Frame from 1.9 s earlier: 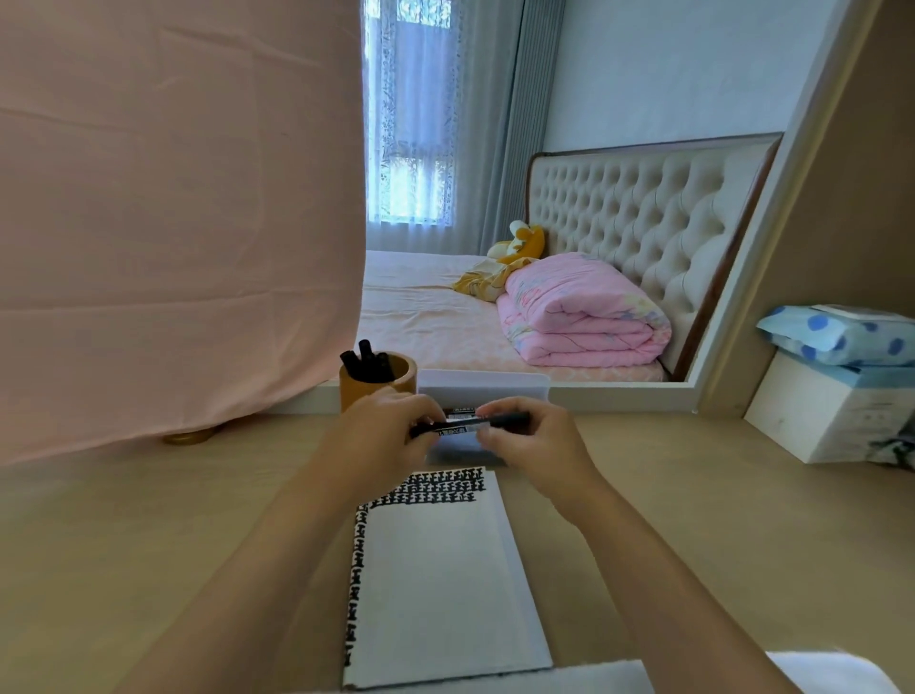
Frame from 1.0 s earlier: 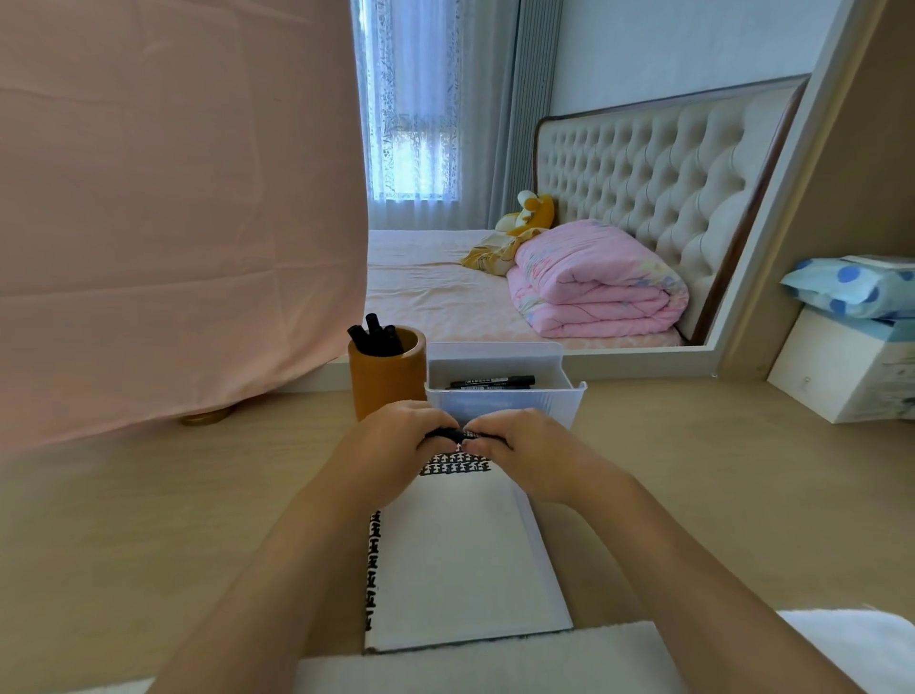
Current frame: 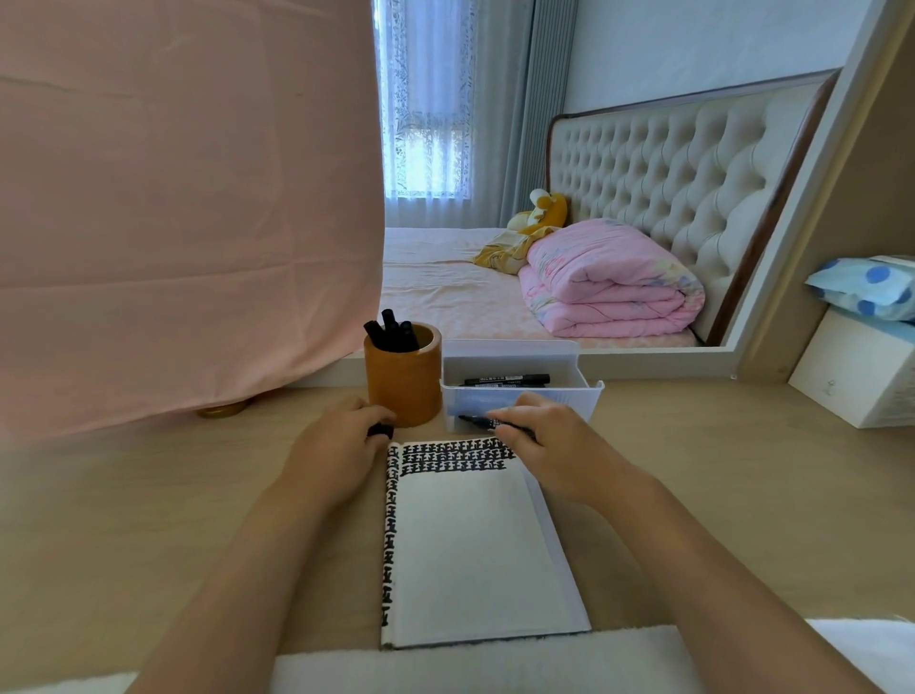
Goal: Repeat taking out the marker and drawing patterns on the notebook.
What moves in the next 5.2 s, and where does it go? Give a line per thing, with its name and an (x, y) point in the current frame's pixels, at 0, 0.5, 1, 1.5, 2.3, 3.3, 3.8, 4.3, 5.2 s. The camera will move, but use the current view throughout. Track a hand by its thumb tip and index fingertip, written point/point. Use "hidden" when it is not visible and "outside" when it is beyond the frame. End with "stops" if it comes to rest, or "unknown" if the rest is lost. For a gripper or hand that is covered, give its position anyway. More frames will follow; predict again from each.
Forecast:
black marker: (496, 426) (507, 435) (564, 436) (562, 442) (563, 445) (568, 430) (505, 431) (480, 431) (475, 438)
black marker cap: (380, 431) (379, 437) (377, 444) (377, 444) (377, 444) (377, 444) (379, 444) (401, 415) (447, 436)
left hand: (387, 428)/(399, 412) (409, 416)/(420, 404) (525, 496)/(528, 464) (523, 501)/(526, 462) (524, 499)/(524, 461) (521, 496)/(524, 452) (373, 423)/(380, 414) (394, 423)/(405, 409) (447, 433)/(460, 428)
right hand: (496, 423)/(480, 410) (518, 425)/(483, 404) (524, 446)/(527, 444) (517, 444)/(536, 454) (519, 451)/(538, 458) (518, 431)/(530, 443) (502, 432)/(462, 414) (479, 441)/(474, 420) (472, 442)/(464, 434)

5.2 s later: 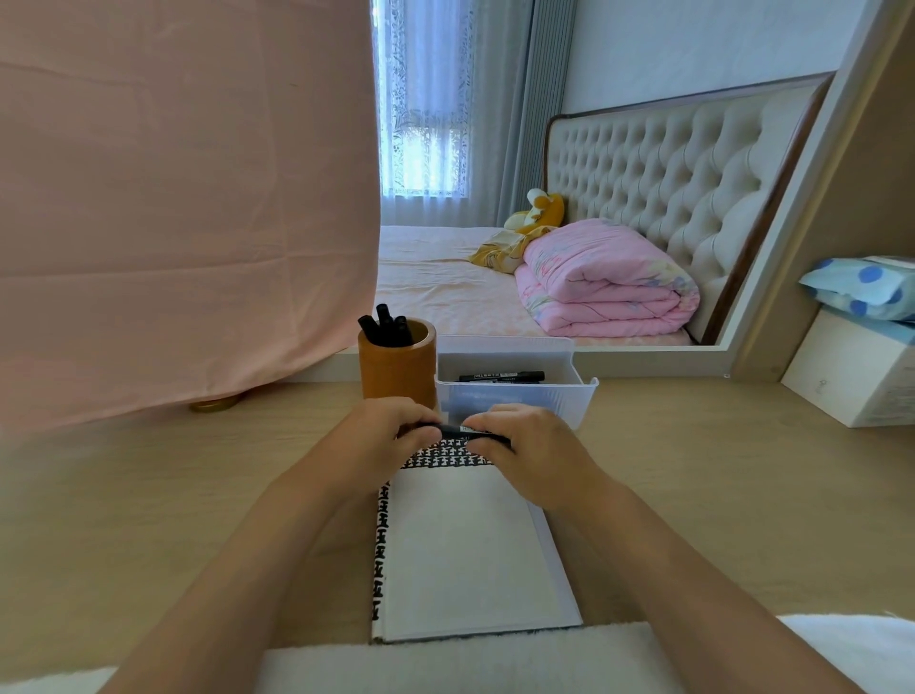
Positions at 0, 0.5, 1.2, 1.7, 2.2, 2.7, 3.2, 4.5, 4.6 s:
black marker: (469, 434) (459, 438) (419, 283) (411, 318) hidden hidden hidden hidden hidden
black marker: hidden hidden hidden hidden hidden hidden (506, 384) (455, 400) (441, 384)
black marker cap: hidden hidden hidden hidden hidden hidden hidden (458, 353) (428, 371)
left hand: (440, 428)/(454, 424) (442, 435)/(456, 422) (358, 324)/(378, 290) (390, 292)/(398, 269) (423, 322)/(421, 300) (428, 353)/(416, 288) (464, 389)/(476, 371) (420, 440)/(432, 426) (394, 437)/(407, 419)
right hand: (466, 437)/(458, 429) (459, 436)/(449, 440) (423, 278)/(416, 277) (411, 325)/(409, 322) (499, 365)/(478, 370) (463, 378)/(460, 378) (481, 384)/(484, 393) (449, 372)/(432, 374) (432, 386)/(412, 385)

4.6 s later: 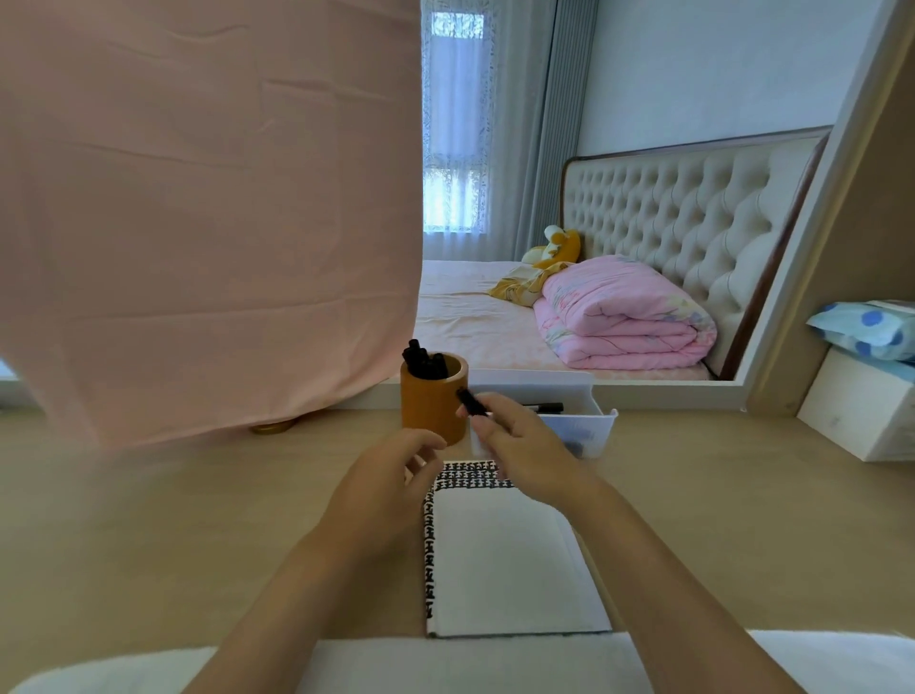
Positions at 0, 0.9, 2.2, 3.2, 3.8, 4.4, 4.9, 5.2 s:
black marker: (482, 412) (443, 466) (475, 450) (488, 473) (488, 479) (489, 481) (503, 466) (494, 450)
black marker cap: (470, 401) (423, 468) (392, 490) hidden hidden hidden hidden (397, 492)
left hand: (442, 459)/(452, 442) (422, 465)/(430, 484) (416, 478)/(425, 465) (444, 540)/(450, 494) (445, 539)/(449, 493) (444, 541)/(450, 495) (444, 539)/(450, 494) (412, 493)/(427, 463)
right hand: (475, 414)/(457, 412) (443, 469)/(434, 455) (480, 462)/(447, 417) (444, 480)/(454, 483) (446, 488)/(457, 491) (443, 489)/(455, 493) (456, 466)/(468, 472) (463, 455)/(450, 445)

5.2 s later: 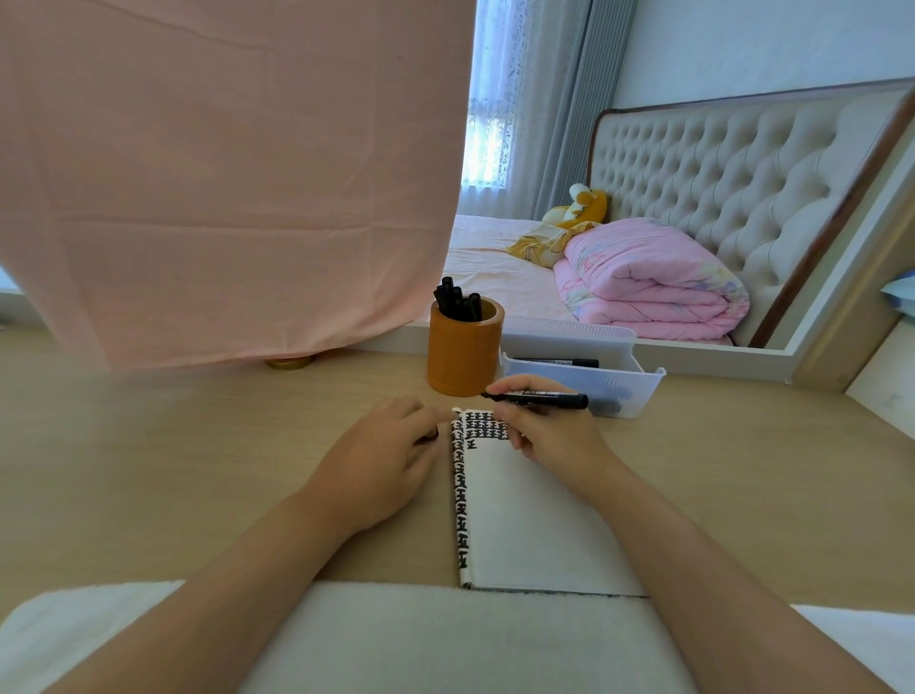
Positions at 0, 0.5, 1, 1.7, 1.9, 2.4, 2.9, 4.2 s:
black marker: (536, 399) (502, 403) (486, 417) (467, 422) (466, 427) (520, 348) (498, 266) hidden
black marker cap: (427, 436) (418, 427) (423, 423) (444, 420) (446, 422) (514, 307) (506, 240) hidden
left hand: (444, 438)/(460, 408) (420, 429)/(429, 413) (421, 424)/(433, 411) (433, 419)/(445, 417) (442, 418)/(449, 416) (446, 303)/(445, 275) (460, 300)/(453, 271) (490, 331)/(453, 263)
right hand: (501, 403)/(487, 390) (499, 394)/(486, 390) (484, 413)/(472, 400) (462, 416)/(448, 413) (460, 423)/(451, 440) (518, 337)/(509, 327) (496, 267)/(488, 262) (524, 358)/(521, 359)

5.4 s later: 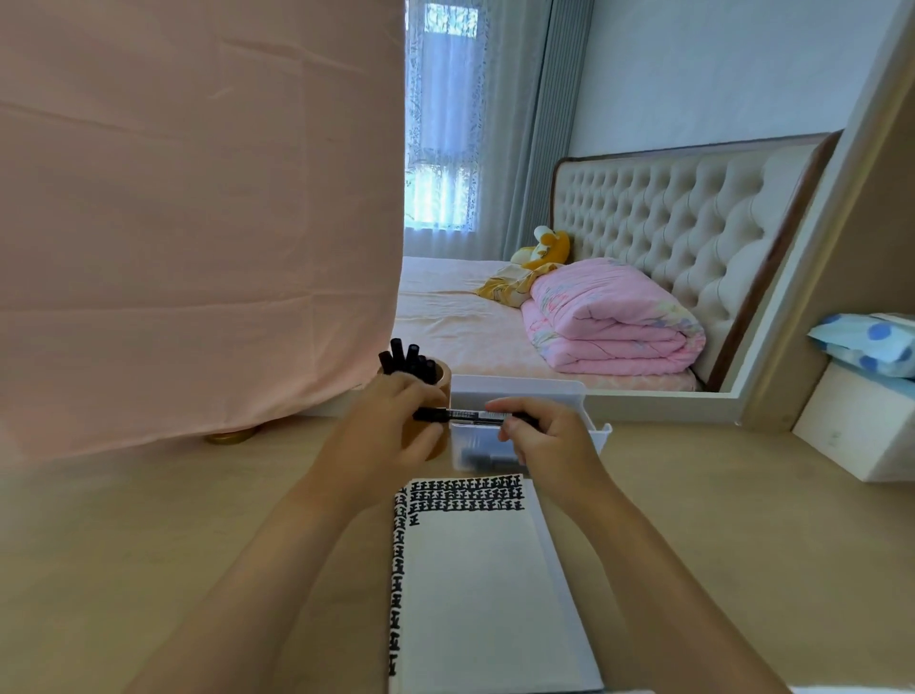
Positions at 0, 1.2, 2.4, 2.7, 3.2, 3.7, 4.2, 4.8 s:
black marker: (476, 418) (427, 484) (465, 477) (474, 486) (475, 496) (472, 501) stops
black marker cap: (430, 415) (406, 484) (360, 503) hidden hidden hidden hidden hidden
left hand: (438, 424)/(448, 399) (407, 478)/(418, 478) (394, 495)/(402, 489) (406, 568)/(416, 523) (412, 576)/(428, 527) stops
right hand: (509, 417)/(486, 406) (430, 491)/(420, 474) (437, 483)/(416, 456) (440, 491)/(436, 479) (433, 505)/(445, 508) (429, 509)/(443, 511) (432, 510)/(445, 515) (427, 514)/(441, 518)

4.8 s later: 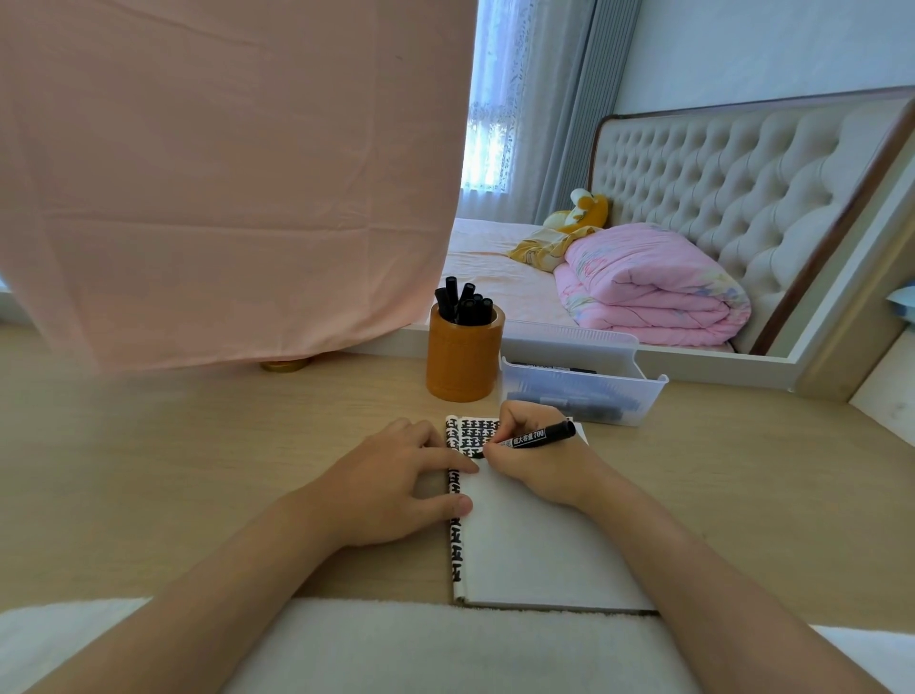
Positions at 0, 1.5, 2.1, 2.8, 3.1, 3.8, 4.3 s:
black marker: (530, 439) (481, 426) (467, 438) (467, 429) (509, 348) (493, 292) hidden
black marker cap: hidden (414, 428) (434, 436) (437, 424) (497, 335) (496, 282) hidden
left hand: (473, 497)/(484, 455) (423, 436)/(427, 422) (435, 433)/(445, 435) (447, 433)/(464, 411) (449, 348)/(442, 300) (478, 302)/(456, 265) (498, 319)/(471, 255)
right hand: (484, 446)/(499, 449) (478, 426)/(463, 407) (461, 436)/(449, 421) (461, 428)/(443, 416) (513, 350)/(498, 334) (489, 296)/(482, 292) (496, 290)/(488, 293)

